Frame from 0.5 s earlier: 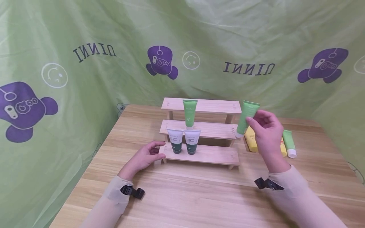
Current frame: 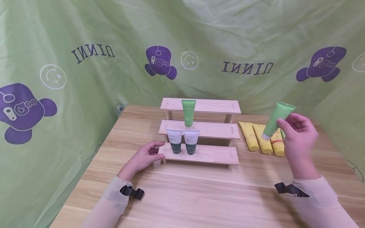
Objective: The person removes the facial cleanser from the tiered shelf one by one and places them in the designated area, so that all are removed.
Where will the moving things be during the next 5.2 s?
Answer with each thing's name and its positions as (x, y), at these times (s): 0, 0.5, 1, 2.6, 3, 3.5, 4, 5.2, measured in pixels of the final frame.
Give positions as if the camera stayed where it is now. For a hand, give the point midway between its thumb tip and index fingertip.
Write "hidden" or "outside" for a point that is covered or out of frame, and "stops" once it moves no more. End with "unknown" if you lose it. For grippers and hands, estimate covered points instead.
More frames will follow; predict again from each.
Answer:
light green tube with white cap: (277, 120) (311, 126) (308, 135) (298, 143) stops
right hand: (285, 118) (318, 124) (315, 130) (308, 135) (289, 128) (250, 126) (232, 122) (195, 110)

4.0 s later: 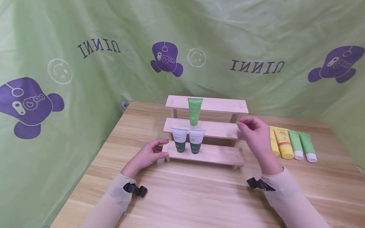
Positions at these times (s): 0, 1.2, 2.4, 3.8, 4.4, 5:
light green tube with white cap: (194, 111) (194, 111) (195, 112) (209, 110) (220, 112) (233, 116)
right hand: (239, 122) (201, 109) (198, 109) (214, 107) (226, 108) (240, 111)

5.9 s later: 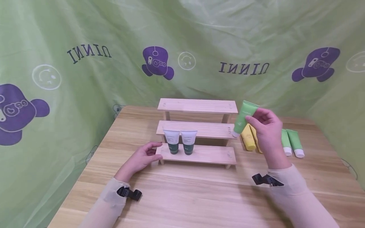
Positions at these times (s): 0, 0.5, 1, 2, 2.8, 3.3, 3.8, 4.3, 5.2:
light green tube with white cap: (244, 118) (259, 120) (265, 123) (281, 127) (293, 128) (299, 130) (303, 131) (307, 131) (309, 134)
right hand: (251, 114) (268, 117) (274, 120) (291, 124) (302, 125) (309, 127) (313, 127) (318, 127) (317, 127)

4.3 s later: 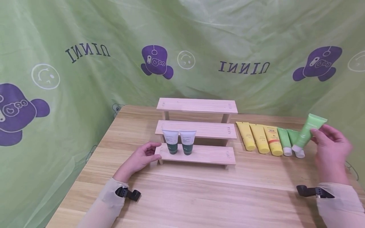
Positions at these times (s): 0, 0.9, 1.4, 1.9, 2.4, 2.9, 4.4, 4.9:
light green tube with white cap: (308, 132) (309, 133) (309, 134) (309, 136) (308, 137) (305, 139) (303, 144) (303, 144)
right hand: (319, 128) (318, 127) (318, 127) (318, 129) (316, 132) (315, 132) (317, 136) (318, 130)

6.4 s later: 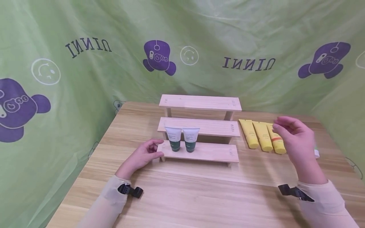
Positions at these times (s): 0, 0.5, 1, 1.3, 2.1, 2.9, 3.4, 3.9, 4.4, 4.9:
white and dark green tube: (190, 140) (190, 140) (190, 140) (190, 140) (190, 140) (190, 139) (190, 139) (197, 139) (204, 139) (213, 141)
right hand: (277, 123) (255, 127) (233, 129) (223, 133) (200, 138) (196, 134) (196, 133) (203, 133) (212, 132) (221, 133)

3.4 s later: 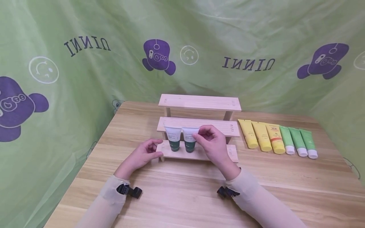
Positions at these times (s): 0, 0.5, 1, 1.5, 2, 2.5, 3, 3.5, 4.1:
white and dark green tube: (190, 139) (197, 139) (204, 139) (212, 141) (220, 141) (228, 141) (237, 141) (249, 144) (254, 150)
right hand: (196, 133) (203, 132) (212, 132) (221, 133) (229, 133) (238, 132) (247, 133) (261, 137) (264, 141)

